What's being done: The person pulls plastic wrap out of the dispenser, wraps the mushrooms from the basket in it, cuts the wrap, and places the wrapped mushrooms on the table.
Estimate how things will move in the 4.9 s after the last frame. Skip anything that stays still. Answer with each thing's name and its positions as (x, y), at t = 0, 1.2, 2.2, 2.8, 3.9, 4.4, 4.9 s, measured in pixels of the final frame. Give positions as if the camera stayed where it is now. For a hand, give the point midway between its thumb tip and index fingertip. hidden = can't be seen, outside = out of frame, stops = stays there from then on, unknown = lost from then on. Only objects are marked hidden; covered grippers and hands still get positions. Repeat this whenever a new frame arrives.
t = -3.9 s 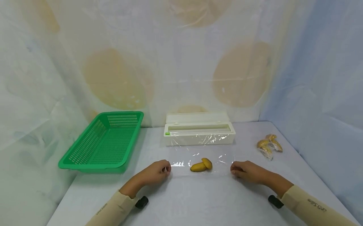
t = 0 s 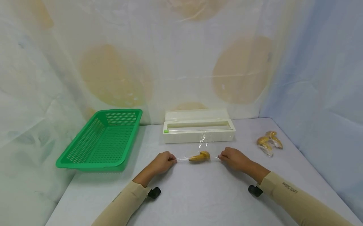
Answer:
yellow-brown mushroom: (200, 157) (199, 146) (198, 146) (198, 147) (194, 144) stops
sheet of clear plastic wrap: (199, 153) (198, 146) (197, 145) (197, 144) (213, 145) stops
left hand: (178, 162) (177, 149) (176, 150) (173, 145) (175, 133) stops
right hand: (223, 159) (224, 146) (222, 147) (226, 141) (204, 134) (184, 135) (171, 134)

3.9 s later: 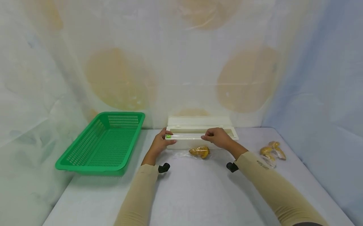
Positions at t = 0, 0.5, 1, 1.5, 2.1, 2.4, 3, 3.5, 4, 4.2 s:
small green cutter slider: (168, 136) (168, 136) (168, 136) hidden hidden hidden (184, 137) (201, 137) (215, 136) (220, 137)
right hand: (206, 139) (186, 140) (174, 138) (172, 138) (173, 138) (175, 137) (186, 137) (200, 137) (216, 136) (221, 137)

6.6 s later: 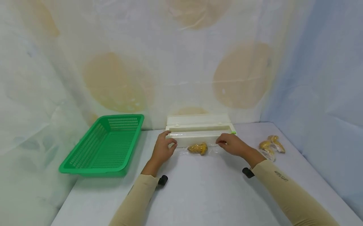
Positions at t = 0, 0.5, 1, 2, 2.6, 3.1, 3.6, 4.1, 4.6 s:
yellow-brown mushroom: (199, 149) (199, 154) (199, 150) (200, 149) (202, 150) (198, 145) (196, 141) (191, 142) (194, 144)
left hand: (179, 145) (189, 159) (187, 157) (195, 151) (200, 154) (197, 151) (196, 147) (198, 149) (202, 153)
right hand: (220, 144) (217, 159) (219, 157) (215, 154) (214, 151) (212, 148) (203, 147) (197, 143) (200, 146)

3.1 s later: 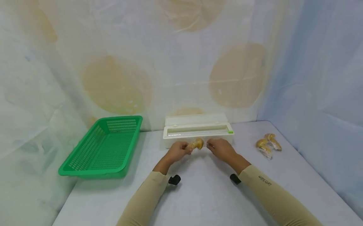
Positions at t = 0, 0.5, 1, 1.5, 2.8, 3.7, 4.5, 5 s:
yellow-brown mushroom: (196, 144) (194, 140) (189, 142) (193, 143) (183, 137) (187, 141) (198, 148) (193, 142)
sheet of clear plastic wrap: (197, 146) (194, 142) (191, 148) (194, 149) (186, 138) (188, 141) (199, 148) (193, 142)
left hand: (195, 150) (194, 147) (196, 149) (201, 152) (187, 138) (191, 140) (200, 151) (194, 141)
right hand: (210, 147) (201, 146) (195, 143) (198, 146) (196, 146) (199, 148) (202, 144) (198, 142)

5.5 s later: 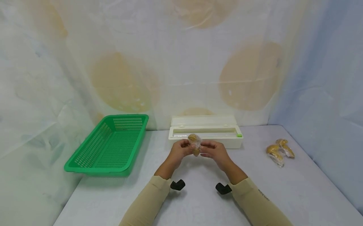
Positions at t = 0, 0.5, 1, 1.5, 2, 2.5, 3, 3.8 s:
yellow-brown mushroom: (195, 144) (195, 145) (196, 145) (197, 144) (205, 147) (243, 150) (259, 153) (261, 153)
sheet of clear plastic wrap: (195, 144) (196, 145) (196, 145) (197, 144) (205, 147) (243, 150) (259, 153) (262, 154)
left hand: (198, 144) (197, 147) (196, 146) (197, 144) (200, 148) (191, 151) (179, 158) (172, 162)
right hand: (202, 146) (201, 147) (203, 147) (204, 146) (211, 149) (249, 152) (266, 154) (271, 151)

